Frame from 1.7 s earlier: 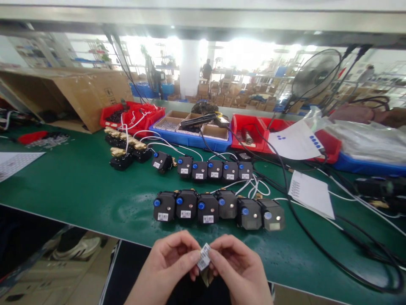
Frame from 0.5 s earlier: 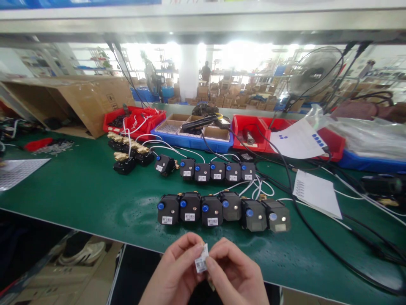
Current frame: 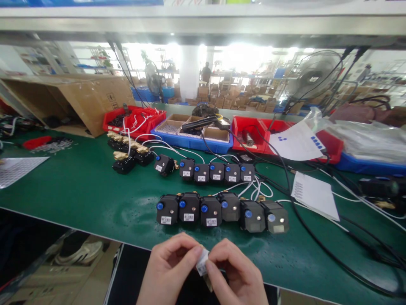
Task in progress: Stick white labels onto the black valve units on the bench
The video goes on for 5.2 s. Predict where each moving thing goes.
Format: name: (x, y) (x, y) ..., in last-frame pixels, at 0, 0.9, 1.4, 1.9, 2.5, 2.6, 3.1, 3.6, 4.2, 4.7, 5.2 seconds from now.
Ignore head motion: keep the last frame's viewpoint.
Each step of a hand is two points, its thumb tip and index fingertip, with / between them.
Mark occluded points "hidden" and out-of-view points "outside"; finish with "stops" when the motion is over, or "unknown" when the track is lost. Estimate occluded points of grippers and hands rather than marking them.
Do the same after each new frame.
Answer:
white barcode label: (202, 265) (220, 271) (227, 272) (267, 238) (235, 215) stops
white barcode label: hidden (208, 278) (212, 279) (229, 270) (234, 253) (234, 252) (232, 249) (233, 248) (232, 247) (232, 248) (236, 263)
small white backing paper: (203, 257) (217, 261) (222, 266) (237, 260) (240, 245) (240, 244) (240, 244) (240, 244) (240, 242) (240, 243) (242, 253)
left hand: (203, 247)/(201, 262) (215, 262)/(215, 266) (220, 261)/(217, 264) (235, 255)/(236, 261) (238, 236)/(234, 224) (238, 234)/(235, 223) (237, 231)/(238, 225) (238, 232)/(238, 224) (237, 232)/(239, 223) (238, 230)/(236, 224) (241, 249)/(241, 243)
right hand: (207, 257)/(208, 276) (224, 264)/(226, 275) (231, 271)/(224, 278) (276, 240)/(282, 256) (242, 210)/(244, 217) (241, 211)/(242, 218) (240, 211)/(240, 218) (240, 212)/(240, 218) (240, 210)/(239, 217) (240, 209)/(242, 218) (248, 257)/(242, 248)

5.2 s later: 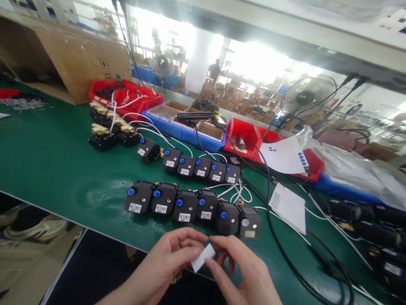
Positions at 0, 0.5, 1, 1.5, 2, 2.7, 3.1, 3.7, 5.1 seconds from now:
white barcode label: (198, 263) (207, 258) (211, 267) (226, 287) (245, 237) (228, 230) (228, 229) stops
small white backing paper: (207, 253) (223, 243) stops
white barcode label sheet: (288, 207) (288, 207) (288, 207) (288, 207) (288, 207) (288, 207) (288, 207) (288, 207) (284, 198)
left hand: (207, 249)/(208, 243) (218, 248)/(205, 252) (225, 266)/(185, 297) (232, 268)/outside (231, 240)/(239, 211) (227, 224)/(233, 205) (228, 225)/(233, 205) (224, 222)/(234, 205) (271, 184)/(273, 184)
right hand: (212, 258)/(208, 248) (234, 255)/(228, 243) (227, 265)/(218, 262) (238, 284)/outside (253, 236)/(254, 244) (237, 227)/(238, 233) (236, 225)/(236, 231) (242, 225)/(236, 220) (272, 187)/(275, 185)

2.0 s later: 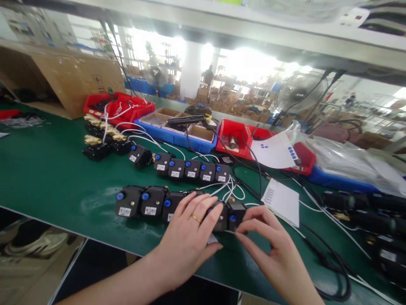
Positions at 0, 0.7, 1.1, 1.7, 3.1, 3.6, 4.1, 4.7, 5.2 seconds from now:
white barcode label: (232, 233) (218, 228) (217, 227) stops
white barcode label sheet: (282, 202) (282, 202) (282, 202) (282, 202) (278, 195) (275, 195) (276, 200) (275, 183) (285, 190)
left hand: (219, 237)/(224, 208) (216, 222)/(220, 203) (217, 223)/(221, 203) (213, 220)/(221, 203) (254, 179)/(256, 179) (251, 180)/(253, 180) (244, 180)/(245, 180) (259, 187)/(261, 187) (258, 186)/(255, 188)
right hand: (239, 232)/(240, 239) (225, 224)/(225, 229) (225, 223)/(224, 228) (229, 222)/(222, 217) (265, 184)/(269, 182) (263, 185)/(266, 182) (265, 182)/(268, 182) (272, 181)/(266, 181) (276, 179)/(268, 176)

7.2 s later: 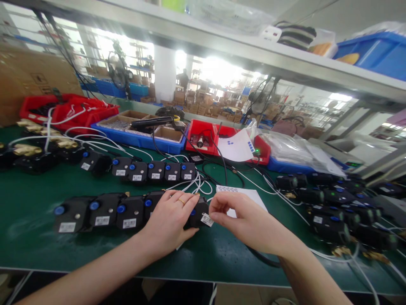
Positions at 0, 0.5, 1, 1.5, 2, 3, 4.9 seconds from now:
white barcode label: (207, 219) (205, 221) (203, 222) (197, 222) (197, 223) (197, 224) hidden
right hand: (212, 214)/(213, 222) (212, 215)/(213, 223) (210, 216)/(210, 224) (201, 216)/(200, 224) stops

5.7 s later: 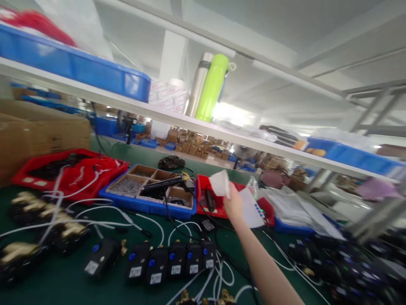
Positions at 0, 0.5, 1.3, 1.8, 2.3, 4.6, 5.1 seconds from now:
white barcode label sheet: (220, 184) (203, 188) (210, 191) stops
black valve unit: hidden hidden outside hidden hidden (275, 255) (269, 249)
black valve unit: hidden hidden outside outside outside (276, 285) (281, 283)
right hand: (220, 188)/(223, 183) (210, 201)/(212, 195) outside/(201, 295) outside/(182, 303) outside/(204, 304) unknown

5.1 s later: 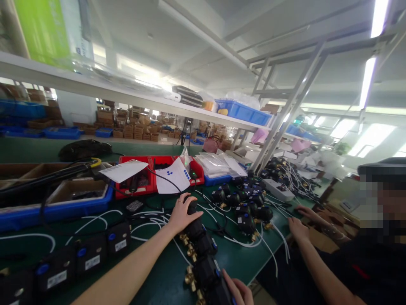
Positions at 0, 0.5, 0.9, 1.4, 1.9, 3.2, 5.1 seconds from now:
black valve unit: (190, 208) (187, 208) (180, 205) (175, 204) (161, 215) stops
black valve unit: (195, 230) (194, 219) (189, 210) (186, 207) (175, 216) stops
black valve unit: (203, 247) (201, 230) (199, 215) (197, 208) (188, 215) (188, 215) hidden
black valve unit: (206, 272) (211, 242) (210, 221) (207, 208) hidden (189, 222) hidden
black valve unit: (217, 294) (220, 257) (221, 228) (216, 209) hidden (198, 224) hidden
black valve unit: hidden (237, 271) (235, 234) (225, 209) hidden (208, 226) hidden
black valve unit: (90, 254) (90, 254) (90, 254) (90, 254) (90, 254) (114, 255) (122, 256)
black valve unit: (118, 239) (118, 239) (118, 239) (118, 239) hidden (127, 239) (120, 242)
left hand: (201, 213)/(197, 201) (191, 228)/(196, 211) (187, 216)/(187, 204) (188, 211)/(185, 202) outside/(7, 269) outside outside

